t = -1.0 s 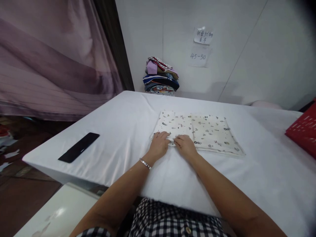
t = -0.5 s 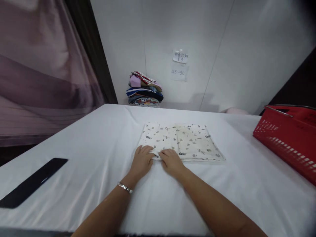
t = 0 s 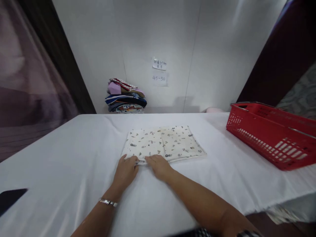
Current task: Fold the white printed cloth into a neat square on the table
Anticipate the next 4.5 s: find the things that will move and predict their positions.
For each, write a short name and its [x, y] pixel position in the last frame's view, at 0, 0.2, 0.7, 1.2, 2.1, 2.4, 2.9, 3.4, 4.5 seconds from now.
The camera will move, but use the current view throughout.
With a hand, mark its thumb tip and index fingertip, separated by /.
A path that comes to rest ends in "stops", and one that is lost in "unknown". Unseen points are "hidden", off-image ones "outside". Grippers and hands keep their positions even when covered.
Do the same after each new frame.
white printed cloth: [163, 144] [160, 143] [158, 144] [162, 146] [164, 153] [164, 154] [164, 154] [176, 148] [184, 149]
left hand: [136, 165]/[140, 161] [136, 166]/[141, 158] [136, 164]/[141, 161] [135, 169]/[141, 165] [123, 163]/[125, 157] [126, 156]/[122, 155] [128, 152]/[128, 154] [182, 135]/[177, 135] [171, 152]/[165, 146]
right hand: [152, 166]/[144, 158] [151, 166]/[145, 160] [198, 157]/[194, 152] [199, 150]/[202, 152] [183, 153]/[181, 144] [162, 150]/[160, 144] [160, 152]/[160, 145] [181, 135]/[174, 135] [199, 148]/[200, 142]

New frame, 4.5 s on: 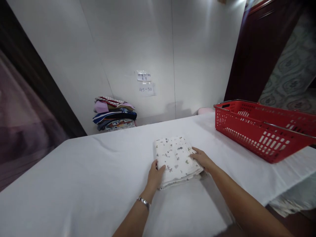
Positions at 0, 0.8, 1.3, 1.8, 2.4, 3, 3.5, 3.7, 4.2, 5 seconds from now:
white printed cloth: [176, 160] [177, 160] [178, 160] [157, 164] [152, 164] [150, 164] [151, 165] stops
left hand: [163, 165]/[157, 160] [163, 159]/[157, 157] [163, 152]/[156, 150] [147, 150]/[144, 147] [146, 173]/[145, 167] [166, 194]/[162, 180] [160, 194]/[160, 182] [159, 191]/[161, 182] [158, 186]/[161, 182] [159, 188]/[160, 194]
right hand: [190, 156]/[192, 148] [181, 142]/[186, 135] [184, 141]/[187, 136] [170, 149]/[173, 144] [166, 151]/[170, 146] [165, 162]/[171, 152] [165, 180]/[173, 164] [164, 183]/[172, 164] [165, 184]/[170, 164] [166, 183]/[170, 167]

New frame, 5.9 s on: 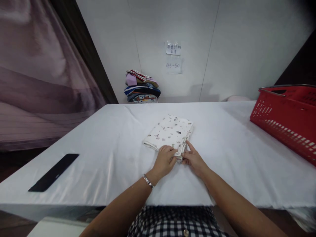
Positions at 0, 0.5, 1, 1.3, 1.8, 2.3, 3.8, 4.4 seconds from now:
white printed cloth: [170, 134] [170, 134] [170, 135] [169, 135] [169, 134] [168, 133] [179, 135] [179, 135]
left hand: [175, 157]/[180, 153] [178, 158]/[179, 153] [179, 158]/[180, 154] [177, 155]/[178, 153] [177, 160]/[180, 153] [174, 157]/[179, 154] [157, 142]/[160, 141] [177, 148]/[177, 146]
right hand: [181, 154]/[187, 141] [180, 155]/[186, 141] [181, 155]/[186, 141] [181, 154]/[186, 141] [181, 155]/[185, 141] [183, 149]/[184, 139] [203, 141]/[201, 136] [188, 146]/[183, 144]

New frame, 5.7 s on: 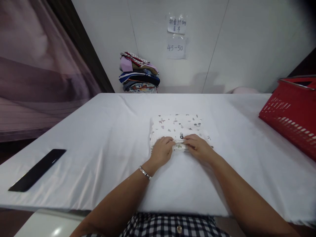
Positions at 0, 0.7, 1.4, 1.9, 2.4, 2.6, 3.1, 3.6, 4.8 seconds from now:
left hand: [170, 147]/[176, 145] [174, 144]/[175, 146] [174, 146]/[176, 148] [176, 148]/[176, 148] [175, 149]/[175, 148] [174, 149]/[175, 148] [174, 149]/[174, 151] [173, 152]/[174, 152] [152, 148]/[150, 152]
right hand: [188, 146]/[182, 146] [187, 143]/[183, 145] [187, 145]/[182, 145] [188, 147]/[183, 148] [197, 144]/[196, 146] [202, 142]/[202, 146] [201, 136]/[204, 128] [184, 144]/[182, 134] [156, 147]/[157, 150]

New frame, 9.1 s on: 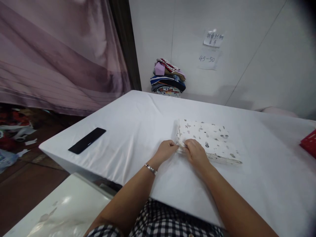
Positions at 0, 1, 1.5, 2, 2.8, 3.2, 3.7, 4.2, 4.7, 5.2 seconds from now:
white printed cloth: [206, 140] [203, 141] [201, 140] [196, 139] [201, 140] [204, 138] [206, 138] [207, 139] [205, 139] [219, 144]
left hand: [177, 148]/[176, 151] [178, 148]/[174, 152] [177, 150]/[176, 153] [177, 150]/[175, 152] [176, 150]/[175, 152] [177, 148]/[174, 151] [190, 152]/[197, 148] [193, 153]/[197, 153] [185, 153]/[192, 149] [240, 190]/[250, 181]
right hand: [185, 147]/[183, 148] [229, 161]/[225, 156] [205, 133]/[201, 132] [180, 120]/[181, 121] [198, 122]/[199, 124] [240, 140]/[242, 136] [232, 165]/[224, 156] [233, 165]/[225, 159] [230, 155]/[235, 148] [244, 133]/[249, 121]

